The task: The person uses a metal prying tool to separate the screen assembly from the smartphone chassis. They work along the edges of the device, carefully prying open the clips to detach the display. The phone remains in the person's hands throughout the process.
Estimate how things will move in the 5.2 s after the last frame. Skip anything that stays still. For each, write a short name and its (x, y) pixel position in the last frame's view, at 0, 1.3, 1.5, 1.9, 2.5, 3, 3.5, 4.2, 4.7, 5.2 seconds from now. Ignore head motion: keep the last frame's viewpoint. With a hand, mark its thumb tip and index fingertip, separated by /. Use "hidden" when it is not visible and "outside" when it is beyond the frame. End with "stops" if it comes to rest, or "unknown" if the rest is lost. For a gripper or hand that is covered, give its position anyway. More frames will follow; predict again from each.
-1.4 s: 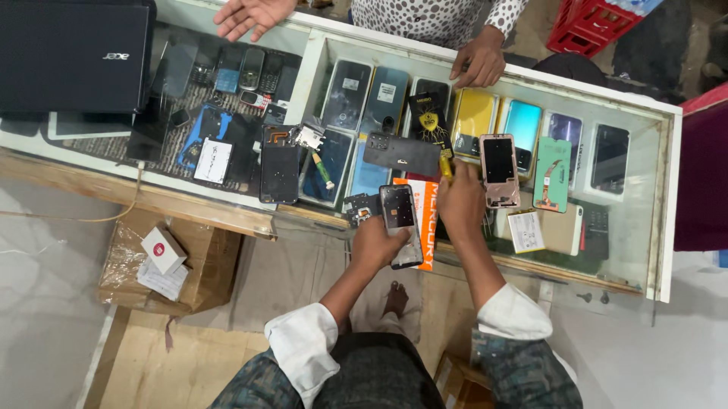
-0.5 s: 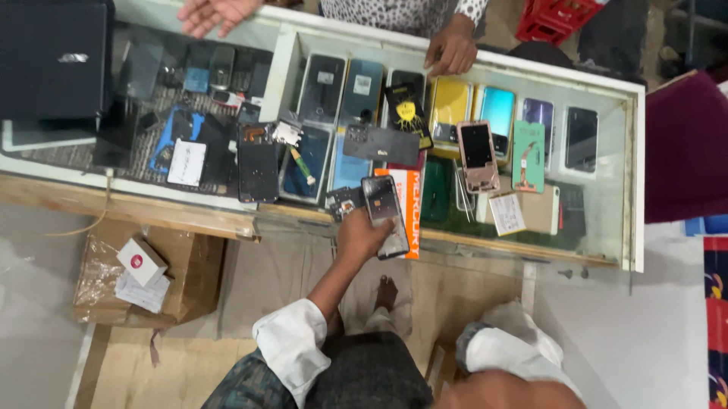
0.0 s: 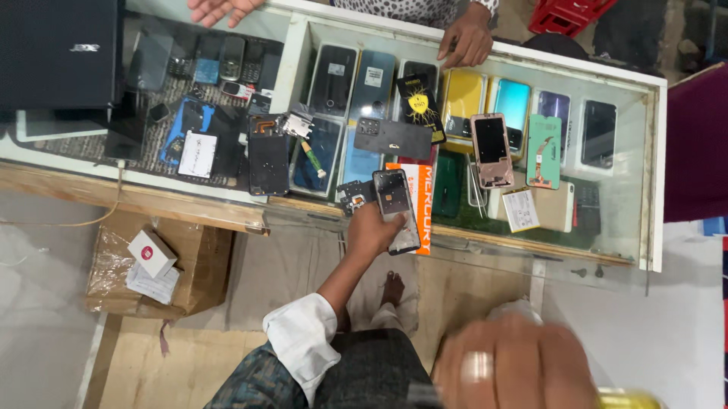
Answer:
yellow-handled screwdriver: (620, 400) (416, 264) (416, 264) (454, 257) (422, 265) (424, 267) (428, 269) (421, 280) (421, 285) (419, 286)
right hand: (593, 387)/(518, 377) (411, 248)/(411, 233) (409, 248)/(410, 233) (445, 239)/(436, 219) (414, 253)/(420, 245) (417, 256)/(421, 243) (420, 258)/(423, 244) (413, 268)/(417, 259) stops

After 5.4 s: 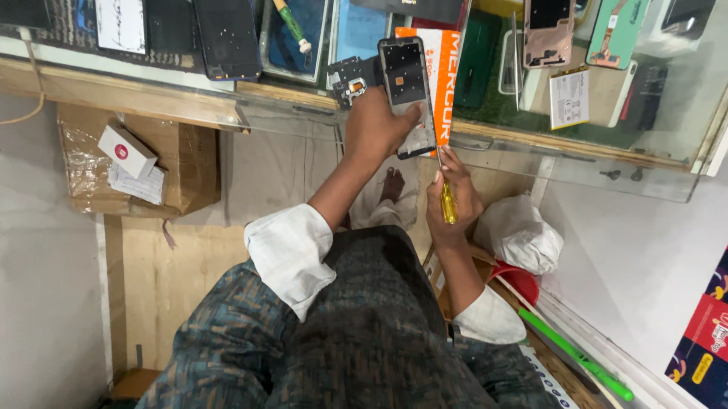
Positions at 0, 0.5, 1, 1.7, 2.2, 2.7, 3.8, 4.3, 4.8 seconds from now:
yellow-handled screwdriver: (446, 194) (442, 191) (443, 195) (443, 197) (444, 198) (444, 191) (444, 184) (444, 173) (505, 218)
left hand: (418, 107)/(406, 100) (418, 108)/(403, 104) (419, 108)/(402, 104) (420, 109)/(402, 110) (419, 110)/(402, 109) (418, 109)/(401, 113) (417, 110)/(401, 114) (417, 107)/(400, 109) (418, 104)/(402, 100)
right hand: (440, 171)/(445, 166) (438, 168)/(444, 165) (438, 170)/(444, 168) (437, 170)/(442, 168) (438, 171)/(443, 169) (439, 170)/(444, 167) (437, 160)/(444, 155) (437, 154)/(443, 150) (480, 172)/(485, 151)

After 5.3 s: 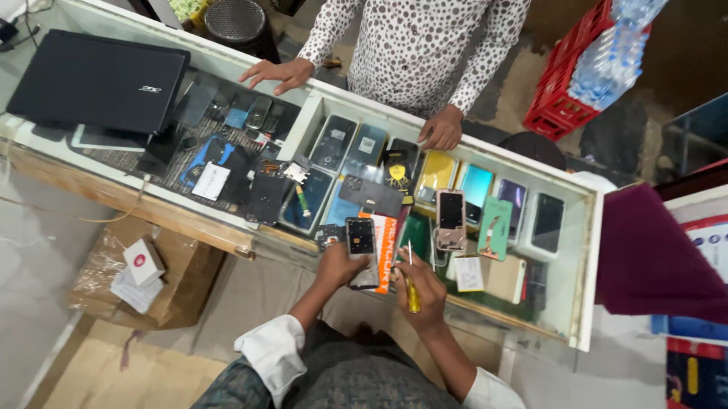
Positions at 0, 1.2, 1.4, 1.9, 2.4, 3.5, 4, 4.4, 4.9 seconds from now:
yellow-handled screwdriver: (412, 287) hidden hidden hidden hidden (437, 301) (395, 301) (395, 297) (399, 292)
right hand: (400, 270)/(400, 262) (539, 351)/(542, 305) (568, 375)/(571, 328) outside/(666, 368) outside/(667, 399) (426, 280)/(429, 283) (377, 294)/(387, 287) (377, 291)/(385, 282) (384, 282)/(390, 275)

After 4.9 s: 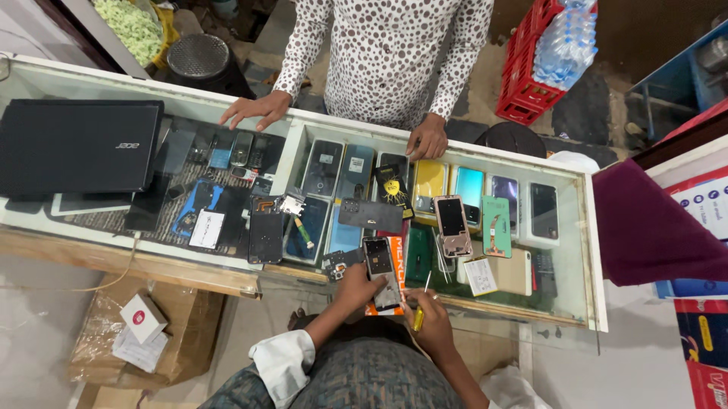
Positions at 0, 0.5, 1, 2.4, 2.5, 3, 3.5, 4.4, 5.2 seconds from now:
yellow-handled screwdriver: (420, 312) (419, 311) (431, 325) (422, 342) (421, 342) (423, 343) (414, 324) (406, 303) (408, 305)
right hand: (403, 305)/(408, 297) (400, 306)/(409, 296) (421, 321)/(420, 308) (412, 332)/(416, 328) (413, 333)/(415, 323) (413, 331)/(417, 324) (409, 321)/(411, 311) (402, 298)/(405, 292) (401, 298)/(405, 293)

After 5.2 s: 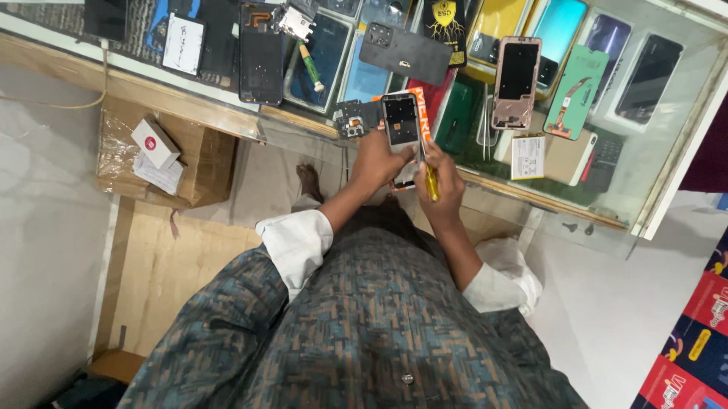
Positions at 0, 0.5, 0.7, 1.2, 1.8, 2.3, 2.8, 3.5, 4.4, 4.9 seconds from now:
smartphone chassis frame: (404, 140) (404, 141) (405, 140) (405, 139) (405, 138) (400, 135) (375, 119) (350, 155) (418, 199) (370, 168)
yellow-handled screwdriver: (430, 175) (430, 173) (431, 160) (427, 143) (446, 127) (456, 121) (452, 115) stops
orange and white Mercury box: (406, 136) (406, 136) (406, 137) (406, 136) (406, 137) (409, 121) stops
left hand: (413, 149)/(407, 139) (412, 149)/(407, 136) (413, 148)/(407, 138) (409, 148)/(404, 142) (413, 149)/(408, 141) (411, 147)/(411, 143) (381, 132)/(384, 134) (314, 51)/(410, 71) (369, 113)/(447, 115) (372, 103)/(415, 88)
right hand: (423, 165)/(429, 159) (421, 154)/(428, 146) (423, 149)/(429, 142) (419, 133)/(426, 123) (434, 116)/(441, 108) (444, 122)/(460, 141) (417, 133)/(411, 134) (466, 146)/(467, 145) (446, 167)/(450, 161) (489, 153)/(496, 153)

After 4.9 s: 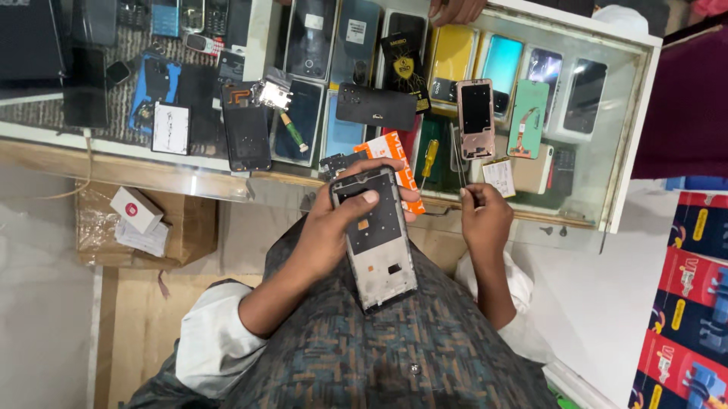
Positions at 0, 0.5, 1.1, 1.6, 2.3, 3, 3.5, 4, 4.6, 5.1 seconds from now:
smartphone chassis frame: (373, 239) (368, 228) (361, 211) (335, 189) (322, 201) (333, 216) (338, 229) (337, 241) (340, 231) (347, 247)
metal prying tool: (460, 161) (458, 151) (510, 248) (465, 283) (457, 276) (454, 291) (454, 302) (453, 306) (462, 323) (462, 323)
left hand: (368, 190)/(398, 165) (364, 183)/(394, 157) (337, 155)/(378, 129) (291, 147)/(326, 107) (269, 165)/(304, 119) (282, 177)/(318, 139) (289, 196)/(320, 151) (291, 210)/(323, 161) (289, 194)/(330, 152) (316, 208)/(343, 173)
right hand: (464, 188)/(470, 187) (459, 166)/(464, 167) (474, 227)/(485, 223) (427, 244)/(436, 248) (419, 236)/(428, 241) (416, 250)/(423, 254) (411, 257)/(425, 263) (413, 265)/(428, 269) (420, 274)/(433, 279) (416, 285)/(426, 286)

